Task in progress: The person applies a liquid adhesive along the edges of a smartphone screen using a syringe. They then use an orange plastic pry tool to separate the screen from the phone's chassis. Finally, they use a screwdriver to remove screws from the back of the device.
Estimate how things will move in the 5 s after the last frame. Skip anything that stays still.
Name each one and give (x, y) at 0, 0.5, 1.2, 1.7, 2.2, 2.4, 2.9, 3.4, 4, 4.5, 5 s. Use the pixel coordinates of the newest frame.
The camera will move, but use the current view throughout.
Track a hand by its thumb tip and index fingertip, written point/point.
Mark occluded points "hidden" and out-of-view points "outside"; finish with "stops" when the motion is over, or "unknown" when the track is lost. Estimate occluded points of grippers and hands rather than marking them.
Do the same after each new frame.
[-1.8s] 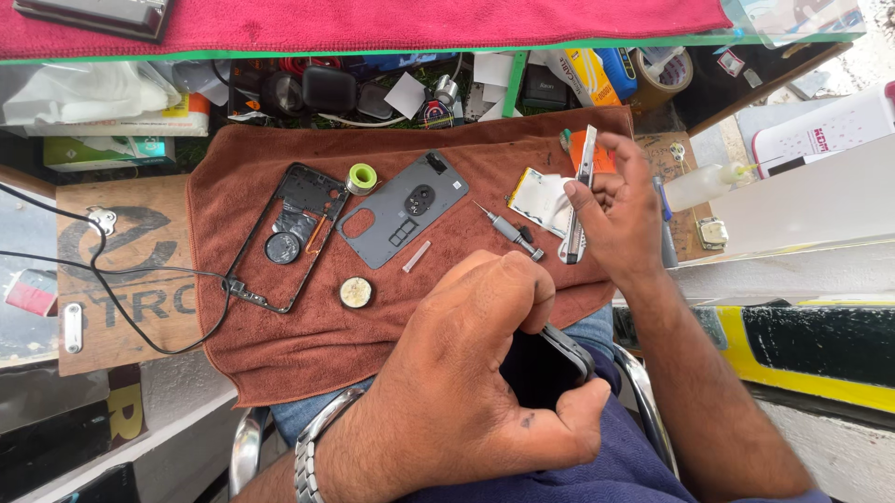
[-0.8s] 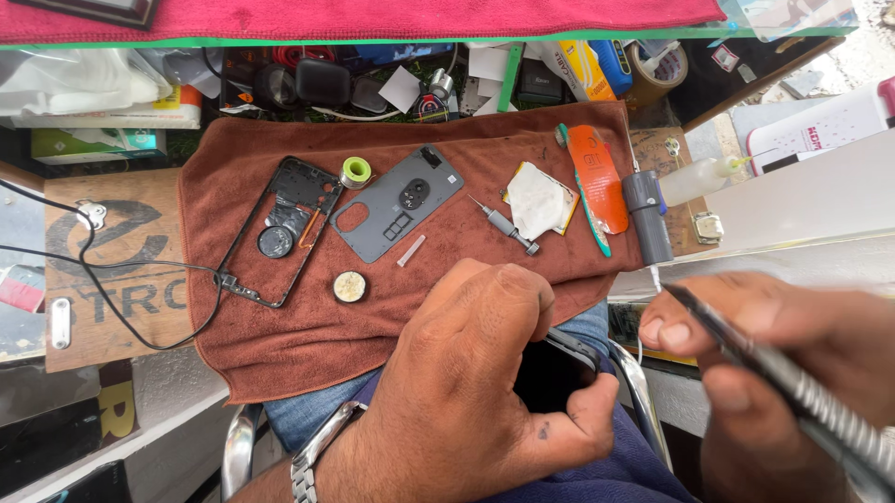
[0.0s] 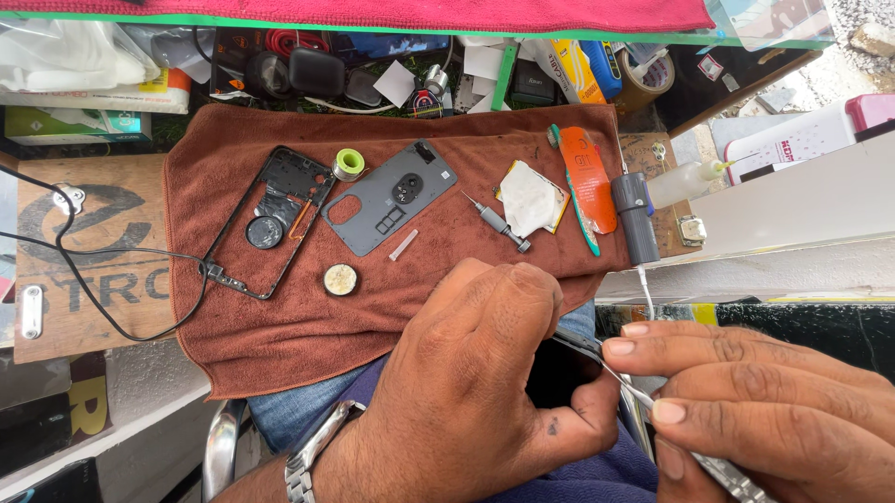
silver utility knife: (716, 468) (692, 476) (774, 438) (767, 352) (708, 394) (679, 413) (647, 427) (643, 427) (653, 415) (619, 445) (643, 429)
smartphone chassis: (573, 356) (570, 358) (562, 349) (558, 329) (523, 334) (511, 340) (500, 339) (495, 333) (499, 332) (497, 324) (506, 332)
smartphone screen panel: (557, 374) (556, 376) (549, 363) (542, 332) (507, 337) (498, 342) (490, 343) (486, 336) stops
left hand: (596, 385)/(553, 323) (590, 385)/(554, 320) (584, 370)/(543, 313) (567, 341)/(550, 278) (549, 304)/(498, 262) (547, 300)/(480, 265) (532, 287)/(465, 260) (510, 294)/(454, 245) (513, 313)/(474, 239) (506, 312)/(468, 238) (516, 348)/(477, 227)
right hand: (645, 420)/(663, 390) (629, 430)/(645, 393) (668, 384)/(660, 361) (668, 344)/(649, 324) (601, 349)/(593, 321) (582, 362)/(582, 333) (566, 383)/(566, 359) (558, 396)/(554, 377) (567, 401)/(556, 384) (557, 410)/(557, 394) (565, 423)/(556, 408)

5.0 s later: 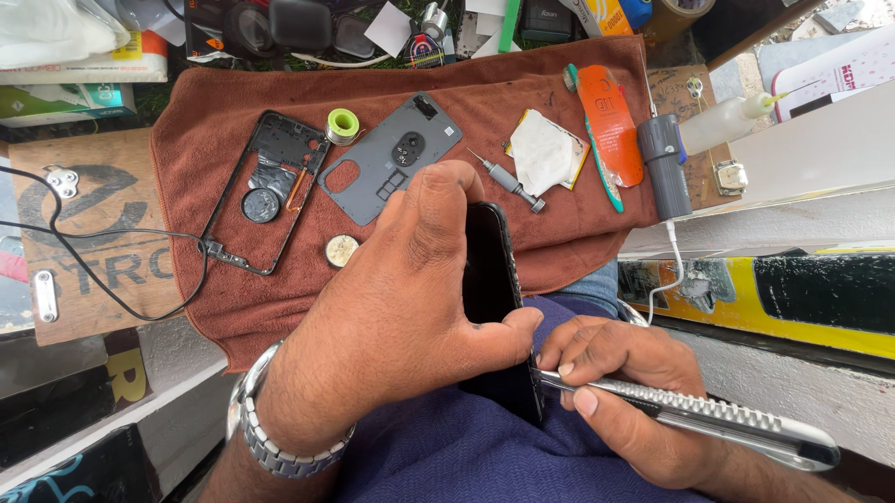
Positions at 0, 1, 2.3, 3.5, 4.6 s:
silver utility knife: (671, 407) (683, 403) (692, 377) (644, 404) (646, 408)
smartphone chassis: (515, 307) (525, 312) (541, 318) (525, 314) (453, 221)
smartphone screen panel: (496, 307) (504, 312) (519, 315) (500, 317) (437, 228)
left hand: (527, 324)/(478, 188) (508, 337)/(502, 200) (545, 337)/(521, 204) (531, 296)/(498, 206) (411, 178)/(333, 103)
right hand: (584, 400)/(574, 384) (576, 363)/(581, 348) (591, 337)/(592, 323) (551, 357)/(562, 342) (575, 367)/(588, 354)

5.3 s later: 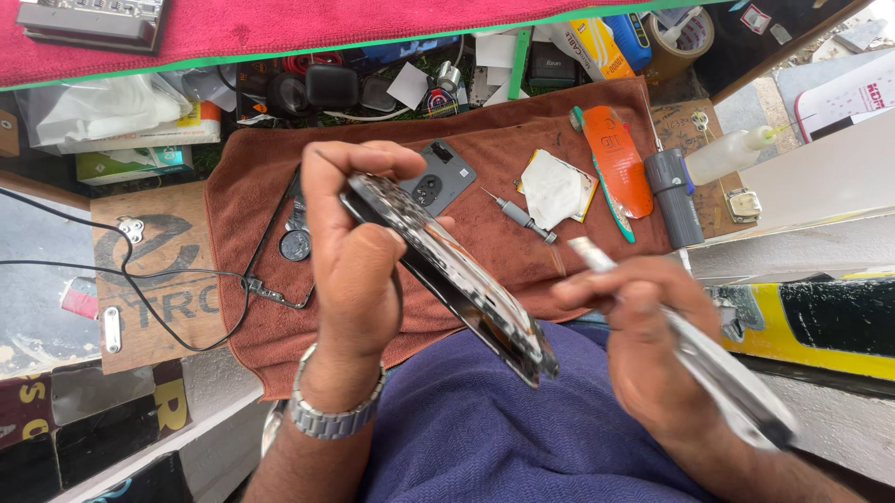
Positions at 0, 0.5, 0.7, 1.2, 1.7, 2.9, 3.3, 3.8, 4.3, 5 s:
silver utility knife: (688, 342) (593, 317) (605, 306) (643, 312) (653, 313) (685, 286) (705, 278) (703, 275) (564, 274) (615, 250)
smartphone chassis: (461, 272) (498, 259) (525, 228) (564, 216) (568, 226) (608, 187) (639, 182) (635, 183) (482, 201) (478, 243)
smartphone screen panel: (442, 284) (479, 264) (504, 240) (498, 223) (486, 228) (446, 197) (423, 182) outside outside outside
left hand: (390, 235)/(382, 160) (489, 260)/(435, 126) (527, 287)/(483, 144) (517, 281)/(504, 170) (481, 204)/(500, 183) (413, 162)/(427, 146) (398, 142)/(410, 125) outside (482, 205)/(464, 191) (448, 188)/(523, 206)
right hand: (636, 312)/(599, 281) (531, 344)/(548, 256) (538, 324)/(570, 241) (589, 299)/(594, 230) (608, 302)/(598, 230) (617, 247)/(618, 215) (647, 239)/(656, 211) (647, 234)/(655, 207) (517, 273)/(521, 237) (580, 261)/(582, 216)

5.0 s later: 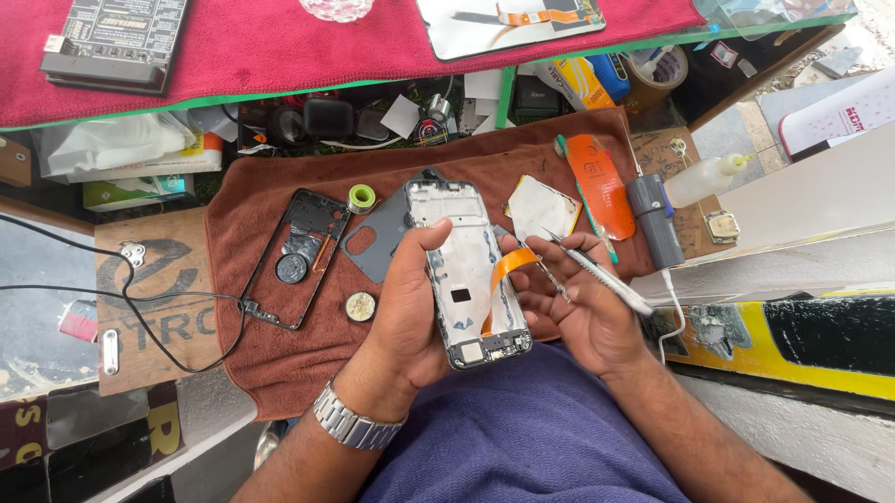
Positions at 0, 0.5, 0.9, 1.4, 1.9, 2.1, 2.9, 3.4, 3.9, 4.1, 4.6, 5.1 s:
silver utility knife: (601, 275) (678, 264) (642, 271) (650, 261) (634, 281) (622, 289) (613, 295) (608, 296) (628, 304) (642, 278) (645, 293) (651, 300)
smartphone chassis: (468, 272) (508, 283) (516, 289) (520, 284) (530, 291) (533, 296) (534, 309) (532, 313) (548, 323) (551, 328) stops
black phone motherboard: (554, 279) (591, 246) (569, 236) (552, 231) (553, 241) (548, 243) (550, 253) (547, 254) (563, 257) (568, 265) (566, 269) (566, 278)
left hand: (439, 222)/(510, 237) (480, 225)/(548, 250) (493, 228)/(551, 251) (493, 233)/(546, 250) (508, 249)/(541, 205) (530, 294)/(531, 190) (535, 293)/(531, 195) (529, 286)/(534, 204) (540, 287)/(541, 203) (541, 295)/(551, 215) (533, 298)/(554, 224) (525, 271)/(544, 245)
right hand: (569, 287)/(569, 243) (618, 237)/(645, 214) (589, 266)/(623, 224) (590, 255)/(637, 215) (583, 263)/(632, 228) (557, 290)/(620, 238) (554, 290)/(612, 249) (547, 288)/(605, 253) (571, 282)/(633, 246) (588, 265)/(627, 230) (585, 265)/(618, 240) (590, 273)/(614, 247)

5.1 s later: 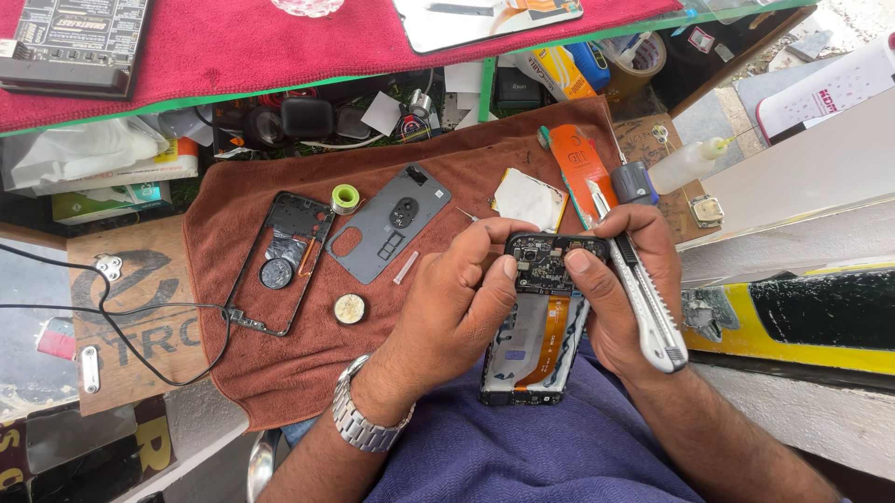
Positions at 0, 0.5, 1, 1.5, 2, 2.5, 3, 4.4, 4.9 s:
silver utility knife: (639, 282) (638, 287) (636, 284) (611, 287) (579, 244) (598, 237) (571, 220) stops
smartphone chassis: (540, 321) (544, 310) (540, 278) (528, 270) (430, 316) (437, 321) (476, 290) (397, 287) (418, 271)
black phone motherboard: (554, 264) (548, 266) (541, 264) (526, 253) (508, 246) (490, 239) (473, 233) hidden hidden
gray electric rotary screwdriver tool: (635, 187) (635, 187) (635, 187) (635, 187) (635, 187) (635, 187) (635, 187) (630, 201) (652, 198)
left hand: (511, 259)/(529, 232) (544, 285)/(529, 229) (537, 282)/(533, 235) (513, 268)/(518, 201) (425, 218)/(513, 209) (425, 209)/(496, 223) (451, 206)/(451, 217) (336, 200)/(426, 188) (359, 186)/(454, 167)
right hand: (578, 258)/(601, 230) (570, 259)/(594, 234) (567, 259)/(591, 239) (557, 257)/(577, 240) (581, 265)/(595, 214) (605, 217)/(594, 201) (568, 233)/(579, 203) (620, 219)/(658, 174) (631, 207)/(638, 189)

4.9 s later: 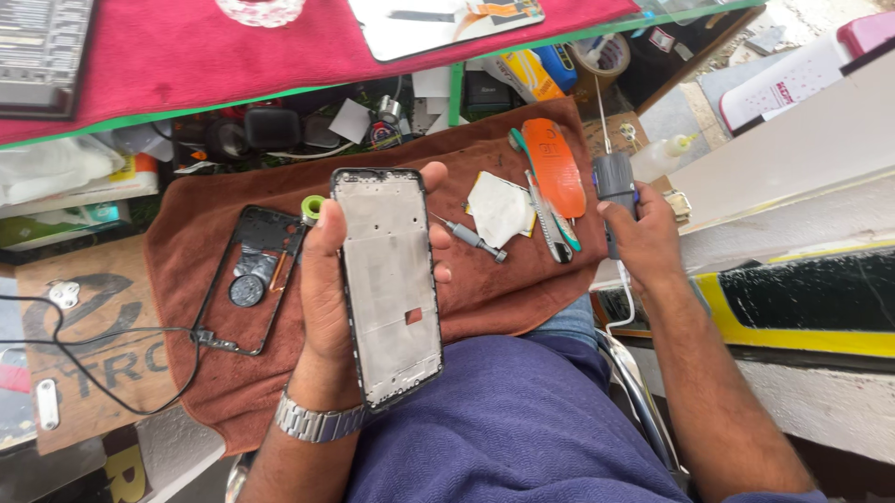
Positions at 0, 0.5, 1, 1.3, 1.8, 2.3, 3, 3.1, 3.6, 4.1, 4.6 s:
smartphone chassis: (387, 284) (405, 281) (384, 274) (286, 253) (71, 306) (46, 327) outside outside outside outside outside
gray electric rotary screwdriver tool: (617, 198) (621, 248) (631, 237) (493, 373) (455, 444) (426, 466) (422, 462) (420, 448) (451, 460) (430, 468) (416, 460)
left hand: (319, 201)/(419, 175) (339, 193)/(434, 176) (292, 200)/(401, 171) (142, 225)/(258, 164) outside/(22, 215) outside/(9, 227) outside outside outside outside outside
right hand: (604, 205)/(611, 187) (605, 254)/(562, 234) (707, 239)/(625, 194) (621, 273)/(536, 296) (570, 393)/(530, 358) (561, 414)/(517, 367) (551, 401)/(514, 364) (551, 391)/(515, 359) (573, 427)/(529, 369) (554, 427)/(516, 370) (538, 435)/(505, 370)

